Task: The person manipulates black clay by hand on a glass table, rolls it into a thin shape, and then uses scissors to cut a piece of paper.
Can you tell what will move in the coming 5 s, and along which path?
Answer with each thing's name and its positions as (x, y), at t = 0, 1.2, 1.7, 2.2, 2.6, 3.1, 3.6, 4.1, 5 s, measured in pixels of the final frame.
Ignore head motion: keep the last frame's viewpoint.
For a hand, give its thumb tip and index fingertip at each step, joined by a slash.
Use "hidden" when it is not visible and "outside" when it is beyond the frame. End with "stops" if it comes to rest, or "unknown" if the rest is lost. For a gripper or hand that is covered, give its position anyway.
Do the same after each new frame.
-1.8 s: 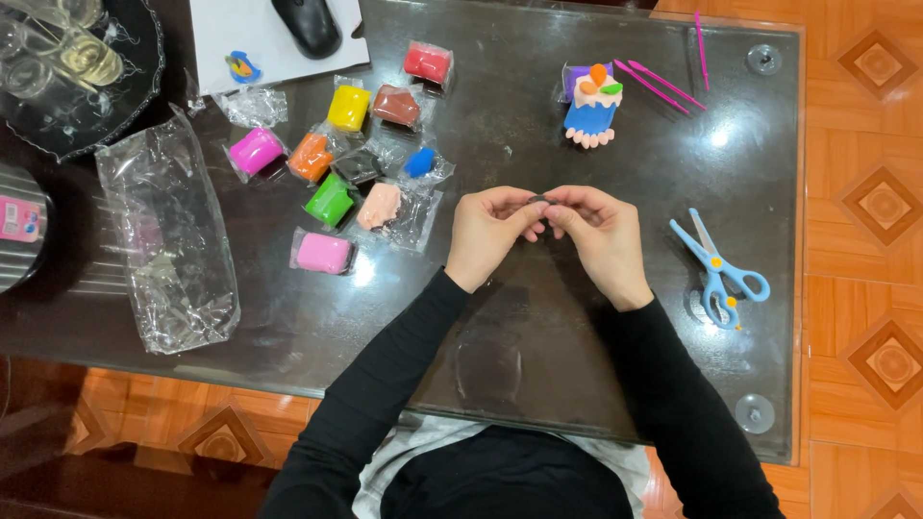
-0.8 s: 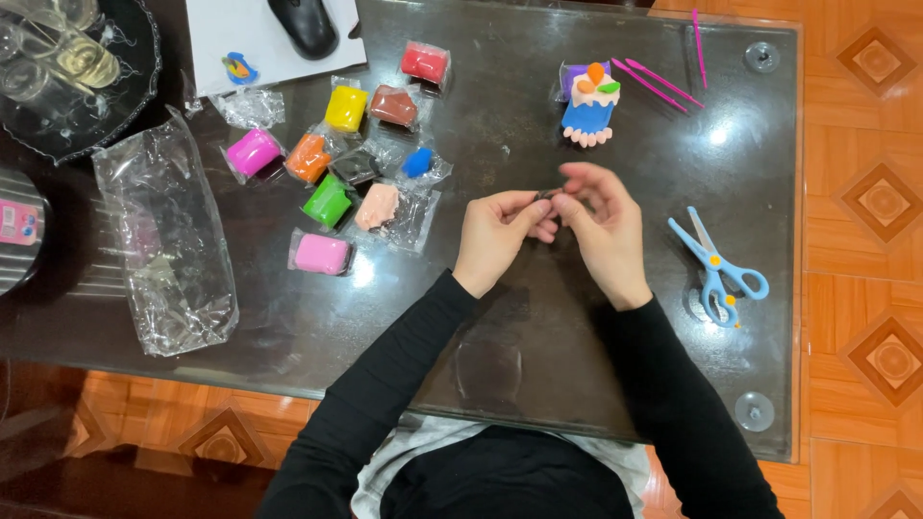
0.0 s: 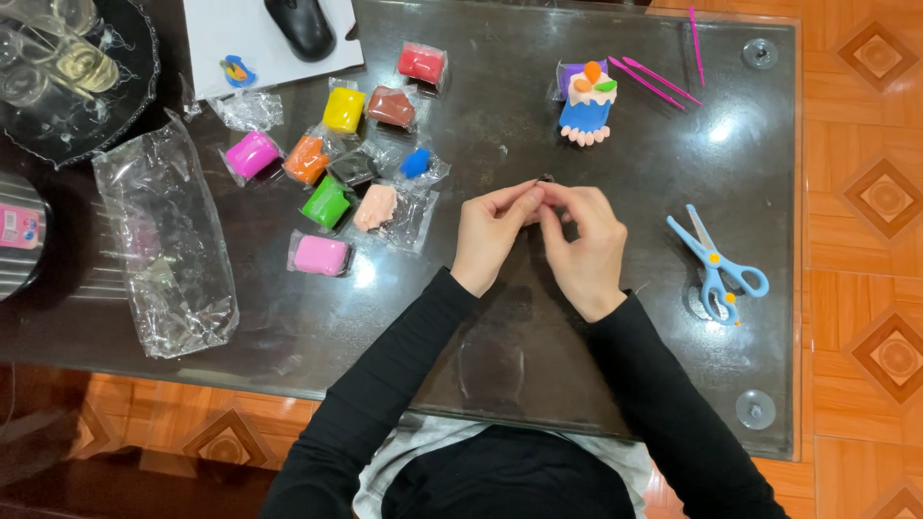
right hand: (541, 202)/(540, 186) (572, 183)/(572, 176) (530, 207)/(539, 187) (561, 185)/(561, 182) (536, 200)/(541, 177) (551, 193)/(548, 187) (546, 196)/(548, 170) (543, 201)/(544, 189) (542, 196)/(554, 159)

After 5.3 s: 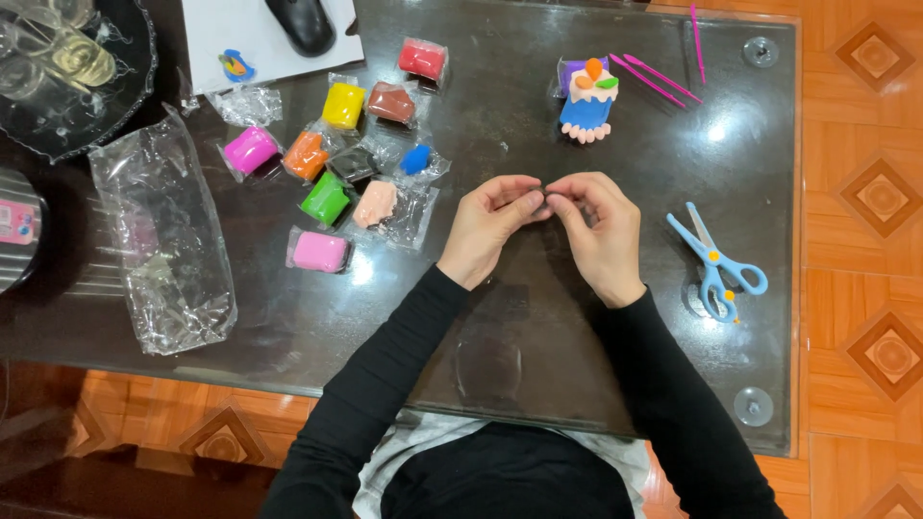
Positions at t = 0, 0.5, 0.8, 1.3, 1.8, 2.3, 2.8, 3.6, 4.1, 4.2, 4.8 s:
left hand: (545, 195)/(540, 178) (535, 192)/(532, 181) (539, 188)/(536, 170) (538, 192)/(531, 176) (527, 188)/(526, 179) (547, 203)/(546, 187) (544, 207)/(547, 204) (537, 209)/(540, 195) (537, 204)/(541, 191) (528, 189)/(540, 181) (538, 202)/(533, 177)
right hand: (553, 193)/(550, 185) (584, 180)/(580, 168) (549, 194)/(546, 180) (542, 202)/(545, 187) (564, 187)/(567, 174) (553, 192)/(556, 182) (562, 188)/(562, 182) (543, 200)/(544, 186) (570, 179)/(574, 171) (550, 193)/(554, 175) (551, 200)/(549, 190)

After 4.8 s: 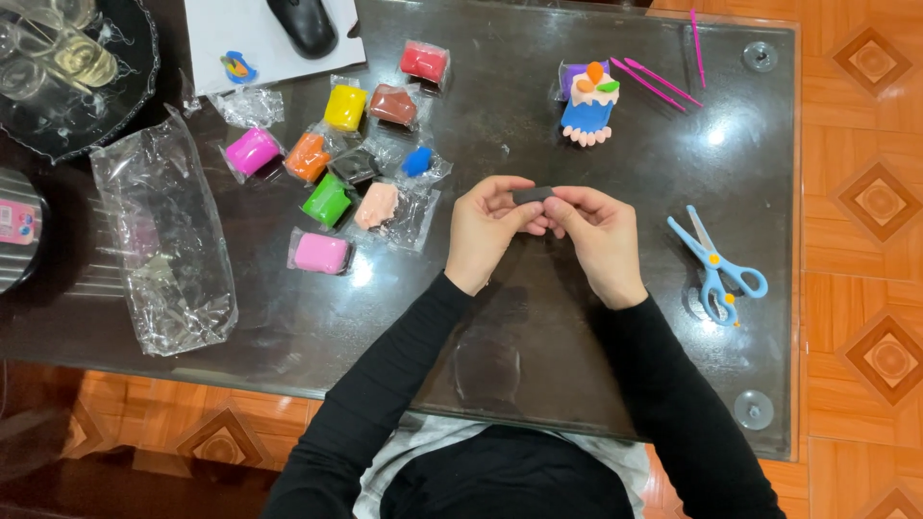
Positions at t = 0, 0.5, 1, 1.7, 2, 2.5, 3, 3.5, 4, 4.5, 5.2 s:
small piece of black clay: (532, 195) (547, 199) (547, 186) (555, 205) (564, 195) (543, 197) (548, 204) (581, 183) (535, 198) (548, 195) (548, 201)
left hand: (539, 204)/(534, 179) (538, 199)/(539, 189) (530, 188)/(530, 172) (544, 202)/(544, 192) (544, 201)/(546, 192) (545, 202)/(546, 197) (541, 201)/(543, 195) (530, 192)/(530, 183) (543, 204)/(542, 192) (530, 194)/(529, 184) (532, 200)/(538, 190)
right hand: (552, 202)/(550, 192) (550, 201)/(549, 192) (562, 189)/(565, 174) (565, 189)/(557, 186) (591, 177)/(586, 171) (544, 202)/(543, 184) (537, 210)/(541, 185) (600, 177)/(598, 163) (545, 204)/(555, 177) (566, 192)/(575, 174) (544, 204)/(550, 183)

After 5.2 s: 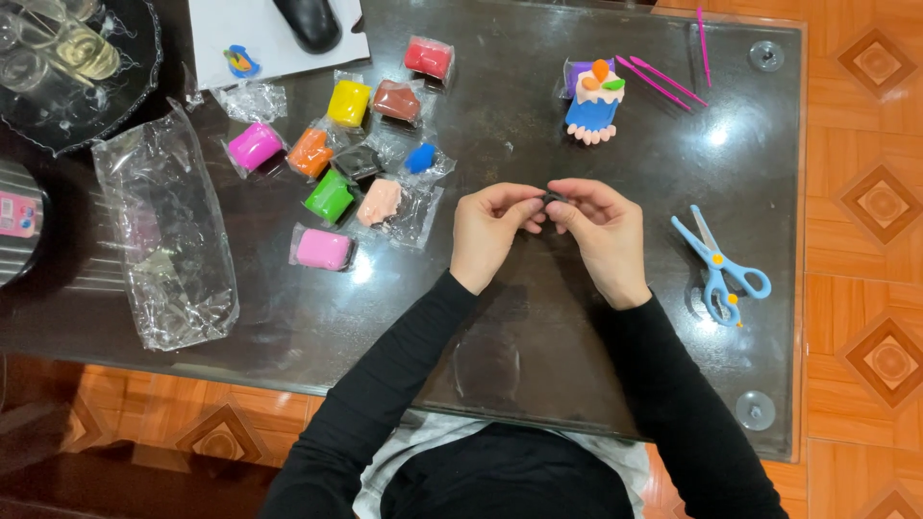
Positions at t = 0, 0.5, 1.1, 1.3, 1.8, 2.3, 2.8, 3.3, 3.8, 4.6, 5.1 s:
small piece of black clay: (552, 199) (553, 200) (544, 194) (544, 202) (542, 196) (544, 189) (547, 198) (557, 196) (551, 198) (542, 182) (553, 198)
right hand: (548, 201)/(555, 181) (545, 208)/(552, 191) (552, 199)/(552, 179) (544, 207)/(557, 173) (551, 203)/(555, 188) (540, 199)/(548, 191) (544, 199)/(540, 189) (578, 185)/(581, 181) (553, 194)/(557, 174) (546, 196)/(543, 187) (590, 176)/(587, 169)

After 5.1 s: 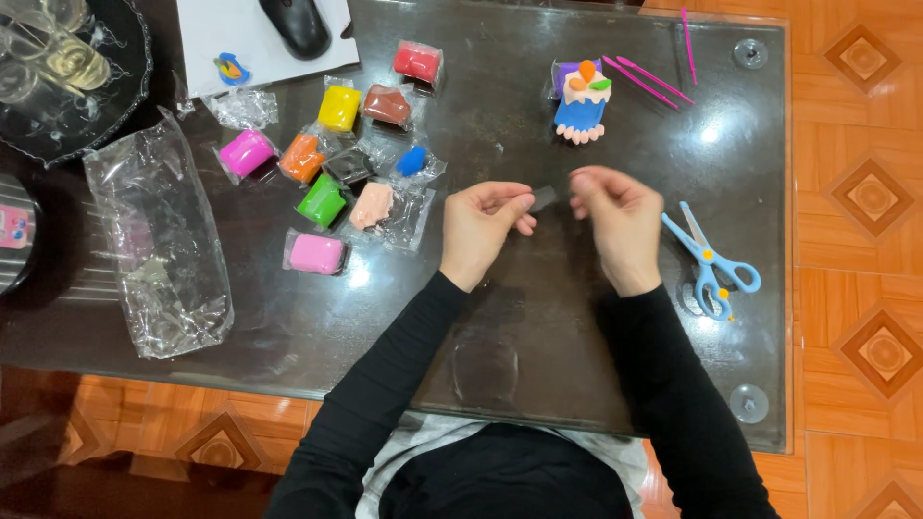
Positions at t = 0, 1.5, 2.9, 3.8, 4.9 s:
right hand: (579, 175)/(576, 168) (536, 201)/(539, 179) (579, 174)/(571, 166) (565, 183)/(560, 181) (578, 174)/(578, 172)

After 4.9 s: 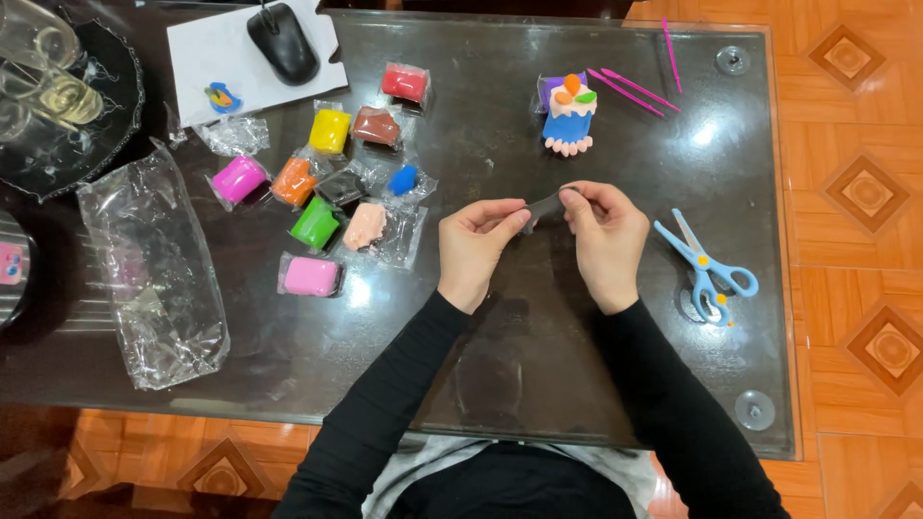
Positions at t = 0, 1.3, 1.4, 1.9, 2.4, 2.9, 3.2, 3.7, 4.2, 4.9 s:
small piece of black clay: (545, 206) (529, 199) (526, 193) (530, 214) (546, 211) (522, 194) (522, 211) (542, 210) (537, 196) (545, 215)
left hand: (528, 213)/(520, 198) (528, 211)/(519, 192) (524, 207)/(516, 187) (528, 213)/(522, 195) (532, 216)/(527, 201) (521, 207)/(508, 185) (530, 220)/(528, 200) (531, 223)/(534, 211) (529, 212)/(532, 199) (537, 216)/(548, 228)
right hand: (567, 189)/(567, 187) (530, 206)/(540, 195) (525, 210)/(530, 195) (530, 212)/(528, 197) (559, 191)/(563, 185) (545, 212)/(529, 183) (537, 208)/(535, 196) (541, 203)/(539, 207) (548, 202)/(545, 179) (552, 199)/(539, 200)

